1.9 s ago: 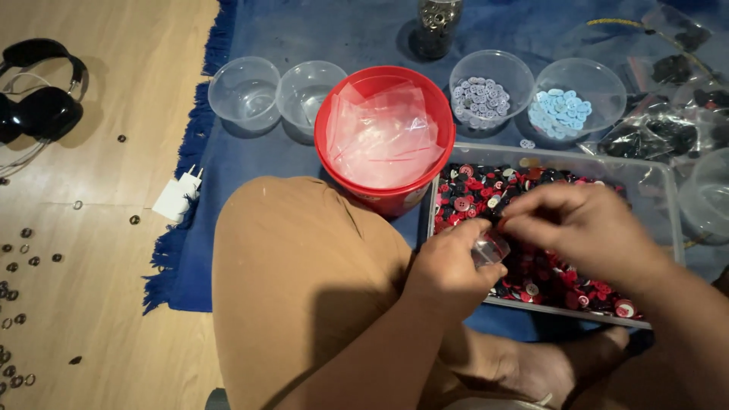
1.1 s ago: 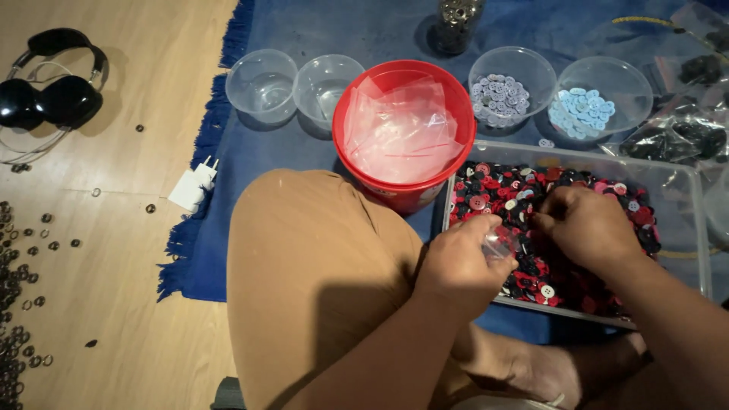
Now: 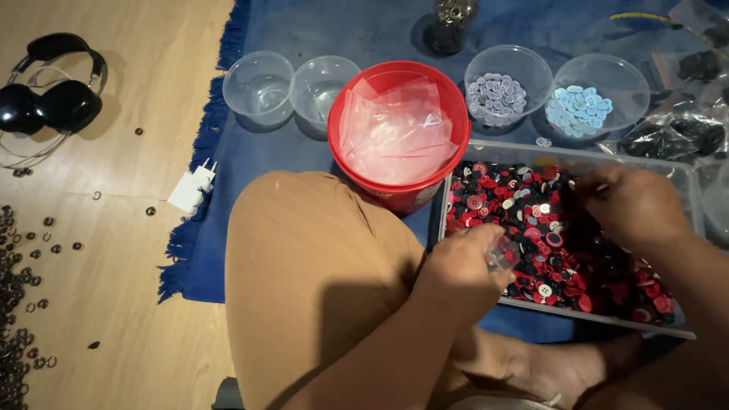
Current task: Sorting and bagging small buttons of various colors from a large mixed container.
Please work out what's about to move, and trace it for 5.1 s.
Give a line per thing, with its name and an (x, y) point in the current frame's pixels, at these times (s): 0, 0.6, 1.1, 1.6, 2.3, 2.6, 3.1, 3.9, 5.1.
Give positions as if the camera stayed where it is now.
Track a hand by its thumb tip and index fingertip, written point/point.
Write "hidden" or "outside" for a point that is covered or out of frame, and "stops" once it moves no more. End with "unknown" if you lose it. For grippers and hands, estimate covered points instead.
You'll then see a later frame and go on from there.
small clear zip bag with red buttons: (502, 255) (502, 259) (501, 252) (500, 253) (503, 255) (504, 254) (501, 255) (504, 261) (486, 251)
right hand: (595, 208)/(585, 192) (521, 249)/(509, 248) (566, 251)/(568, 206) (644, 218)/(634, 211) (598, 223)/(595, 213) (576, 223)/(576, 216) (567, 199)/(553, 179) (589, 208)/(575, 214) (551, 258)/(541, 233)

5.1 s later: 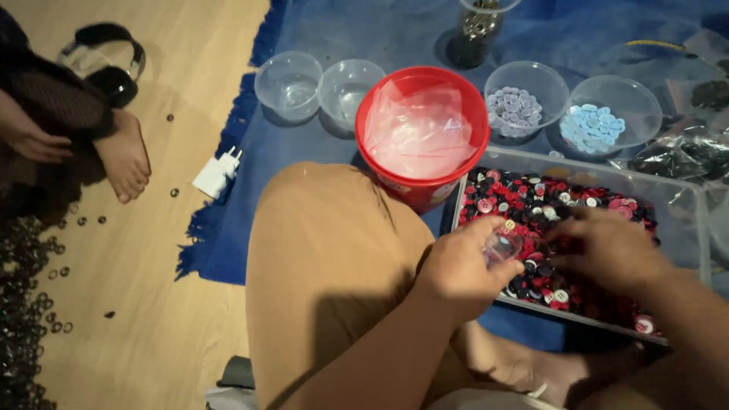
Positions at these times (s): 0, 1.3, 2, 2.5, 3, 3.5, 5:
small clear zip bag with red buttons: (501, 247) (493, 235) (510, 246) (509, 256) (512, 251) (503, 233) (503, 238)
left hand: (513, 270)/(502, 223) (510, 250)/(496, 223) (527, 263)/(512, 223) (516, 275)/(516, 243) (520, 266)/(514, 235) (515, 251)/(500, 213) (513, 255)/(498, 220)
right hand: (560, 265)/(552, 240) (565, 240)/(556, 240) (578, 255)/(562, 251) (526, 260)/(518, 256) (537, 250)/(514, 241) (516, 209)/(510, 182) (541, 231)/(535, 220)

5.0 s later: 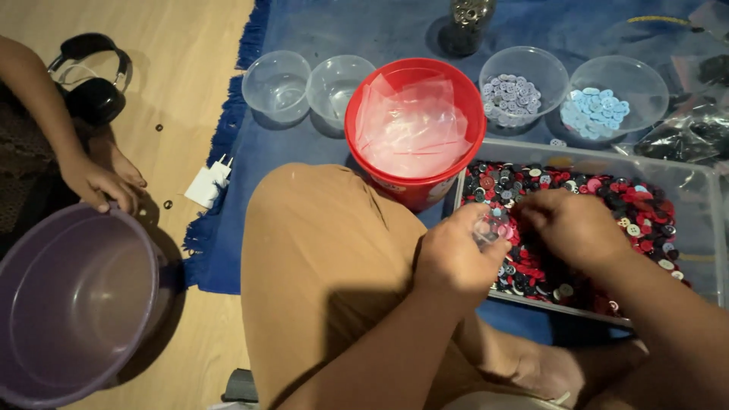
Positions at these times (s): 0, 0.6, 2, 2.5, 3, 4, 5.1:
small clear zip bag with red buttons: (490, 229) (493, 234) (499, 240) (506, 248) (506, 257) (528, 248) (682, 96)
left hand: (501, 245)/(485, 211) (499, 252)/(491, 215) (503, 259)/(500, 222) (513, 264)/(507, 229) (514, 282)/(515, 218) (521, 251)/(515, 252) (412, 127)/(418, 116)
right hand: (531, 218)/(524, 208) (556, 216)/(543, 212) (530, 214)/(528, 215) (531, 255)/(526, 255) (522, 277)/(519, 277) (549, 250)/(538, 241) (696, 144)/(713, 127)

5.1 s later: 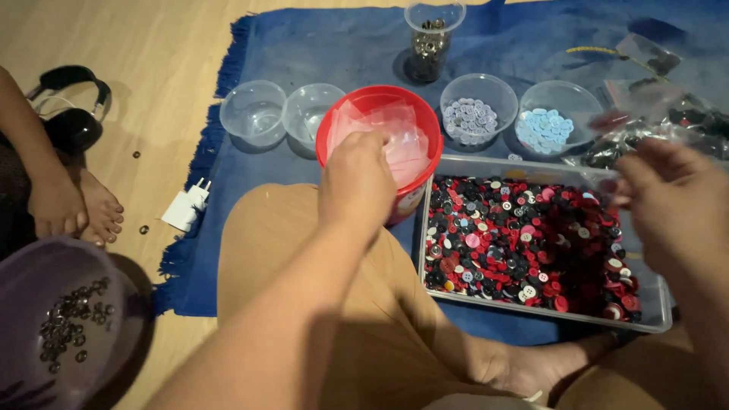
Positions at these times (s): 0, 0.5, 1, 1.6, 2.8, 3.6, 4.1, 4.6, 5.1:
small clear zip bag with red buttons: (609, 121) (602, 105) stops
small clear zip bag: hidden hidden (502, 209) (481, 255) (483, 250) (447, 226) (452, 236) (469, 247) (459, 237)
left hand: (378, 152)/(384, 141) (383, 162)/(384, 168) (502, 232)/(516, 237) (481, 260)/(464, 270) (488, 278)/(495, 228) (455, 248)/(448, 210) (466, 253)/(456, 221) (462, 273)/(463, 234) (457, 260)/(451, 220)
right hand: (628, 162)/(642, 146) (551, 213)/(543, 201) (519, 219)/(491, 190) (500, 253)/(486, 207) (506, 270)/(501, 265) (544, 260)/(531, 233) (480, 274)/(471, 264) (491, 234)/(474, 228) (482, 256)/(480, 247)

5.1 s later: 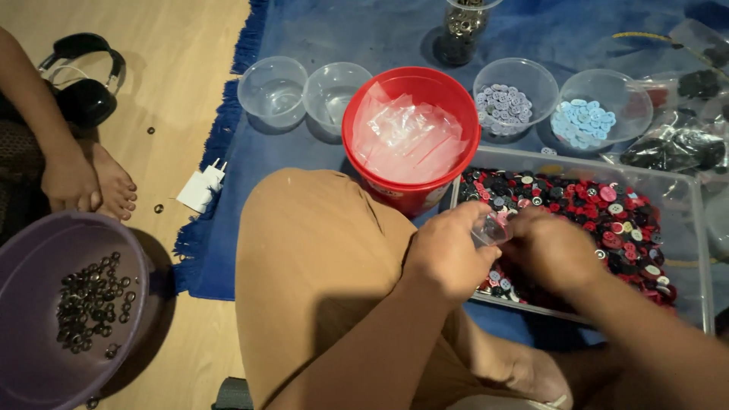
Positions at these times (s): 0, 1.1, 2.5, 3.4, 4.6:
small clear zip bag: (492, 229) (495, 233) (495, 242) (492, 239) (512, 252)
left hand: (489, 253)/(484, 211) (491, 254)/(490, 212) (490, 265)/(487, 223) (495, 259)/(488, 225) (506, 274)/(507, 232)
right hand: (509, 250)/(507, 241) (540, 246)/(526, 231) (545, 233)/(547, 232) (506, 246)/(509, 245) (601, 233)/(594, 241)

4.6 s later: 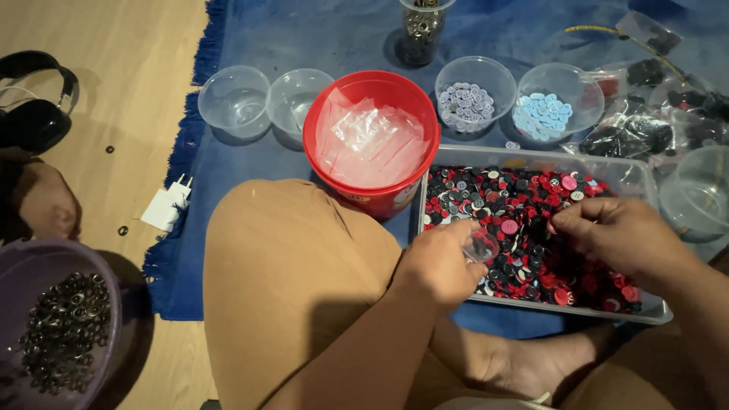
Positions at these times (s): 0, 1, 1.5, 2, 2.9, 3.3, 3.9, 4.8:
left hand: (475, 270)/(474, 229) (477, 276)/(479, 235) (478, 276)/(476, 236) (475, 274)/(475, 233) (472, 272)/(473, 233) (472, 273)/(479, 247) (473, 273)/(479, 246) (482, 278)/(484, 240)
right hand: (563, 223)/(558, 231) (547, 239)/(523, 217) (605, 210)/(584, 191) (560, 236)/(550, 205) (532, 224)/(532, 224) (539, 220)/(539, 211) (497, 241)/(489, 224) (531, 234)/(522, 234)

